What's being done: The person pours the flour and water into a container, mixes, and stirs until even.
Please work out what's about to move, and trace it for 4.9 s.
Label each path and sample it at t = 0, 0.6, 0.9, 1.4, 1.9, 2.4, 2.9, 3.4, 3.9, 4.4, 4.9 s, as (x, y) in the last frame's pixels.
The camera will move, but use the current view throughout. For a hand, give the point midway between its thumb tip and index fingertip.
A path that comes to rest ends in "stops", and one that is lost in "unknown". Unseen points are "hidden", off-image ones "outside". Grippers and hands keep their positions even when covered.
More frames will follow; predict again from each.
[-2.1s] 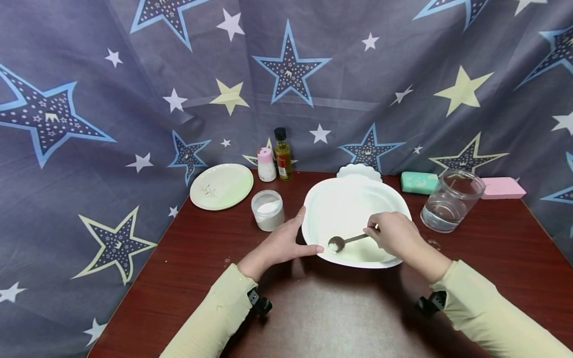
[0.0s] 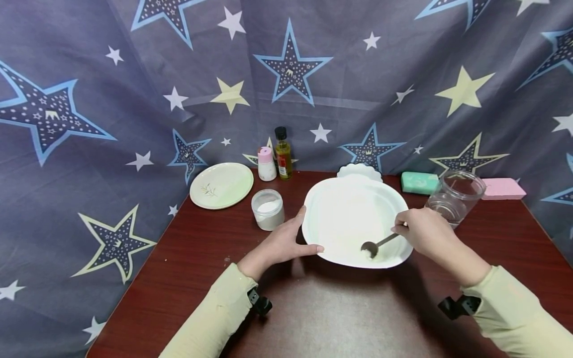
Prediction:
metal spoon: (381, 243) (352, 231) (353, 222) (371, 213) (388, 221) (389, 241) (359, 242) (345, 230) (361, 218) (386, 217) (387, 230)
right hand: (388, 230) (364, 227) (363, 221) (377, 213) (394, 220) (395, 230) (372, 233) (356, 226) (371, 216) (391, 214) (390, 223)

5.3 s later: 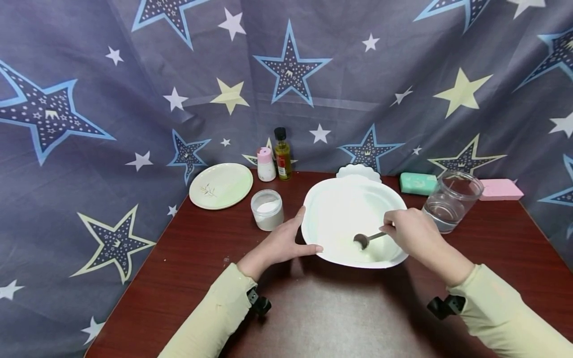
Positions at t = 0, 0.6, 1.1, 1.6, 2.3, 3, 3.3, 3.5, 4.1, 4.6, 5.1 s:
metal spoon: (372, 237) (345, 233) (351, 221) (373, 221) (358, 241) (345, 225) (356, 218) (367, 216) (390, 225) (388, 241) (369, 247)
right hand: (378, 230) (355, 229) (360, 219) (379, 218) (369, 233) (353, 222) (365, 215) (375, 213) (394, 221) (394, 232) (378, 237)

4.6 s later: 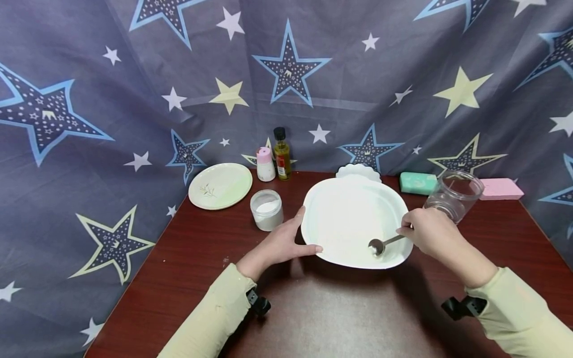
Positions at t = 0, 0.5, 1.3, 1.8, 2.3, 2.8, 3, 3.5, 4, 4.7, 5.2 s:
metal spoon: (388, 242) (368, 247) (340, 232) (357, 219) (383, 222) (387, 237) (379, 242) (356, 243) (342, 232) (368, 220) (390, 227)
right hand: (394, 233) (377, 238) (352, 228) (367, 217) (389, 217) (393, 228) (387, 231) (367, 235) (353, 228) (378, 217) (395, 223)

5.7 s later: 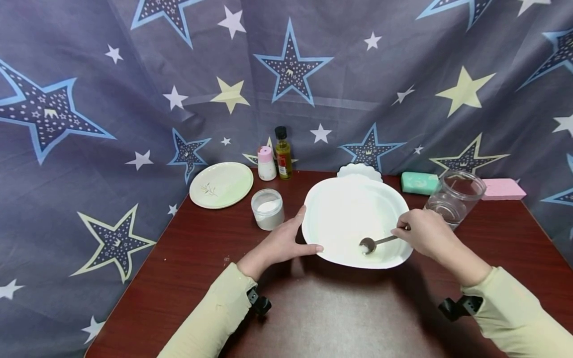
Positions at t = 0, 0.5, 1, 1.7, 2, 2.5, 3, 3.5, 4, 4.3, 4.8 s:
metal spoon: (379, 242) (352, 239) (342, 224) (376, 214) (389, 220) (385, 237) (373, 237) (357, 236) (344, 225) (360, 218) (387, 222)
right hand: (387, 233) (364, 233) (353, 222) (380, 210) (392, 215) (391, 225) (381, 226) (363, 226) (354, 220) (369, 217) (391, 218)

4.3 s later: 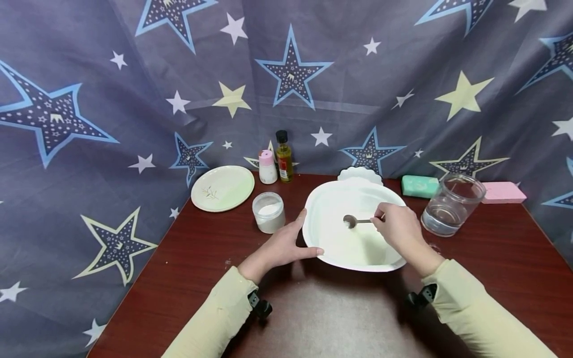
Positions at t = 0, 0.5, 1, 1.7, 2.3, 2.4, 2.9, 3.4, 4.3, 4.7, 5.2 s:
metal spoon: (361, 221) (388, 225) (390, 240) (359, 249) (345, 242) (342, 238) (356, 219) (386, 229) (353, 235) (373, 231) (379, 250)
right hand: (370, 220) (392, 221) (393, 233) (371, 239) (358, 236) (355, 234) (365, 218) (392, 223) (366, 231) (383, 229) (387, 243)

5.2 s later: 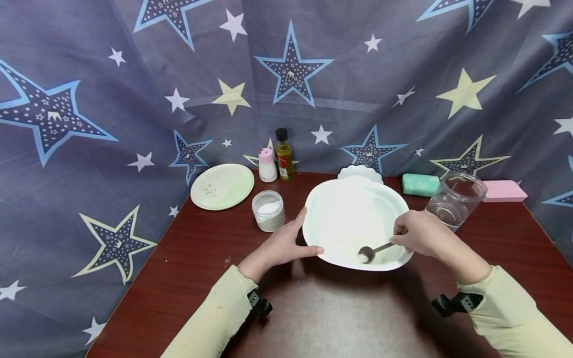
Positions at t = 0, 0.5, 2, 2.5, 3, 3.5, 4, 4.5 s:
metal spoon: (379, 249) (344, 237) (381, 247) (346, 236) (352, 221) (372, 231) (363, 244) (349, 227)
right hand: (387, 242) (357, 233) (388, 234) (358, 231) (360, 221) (381, 228) (375, 239) (361, 225)

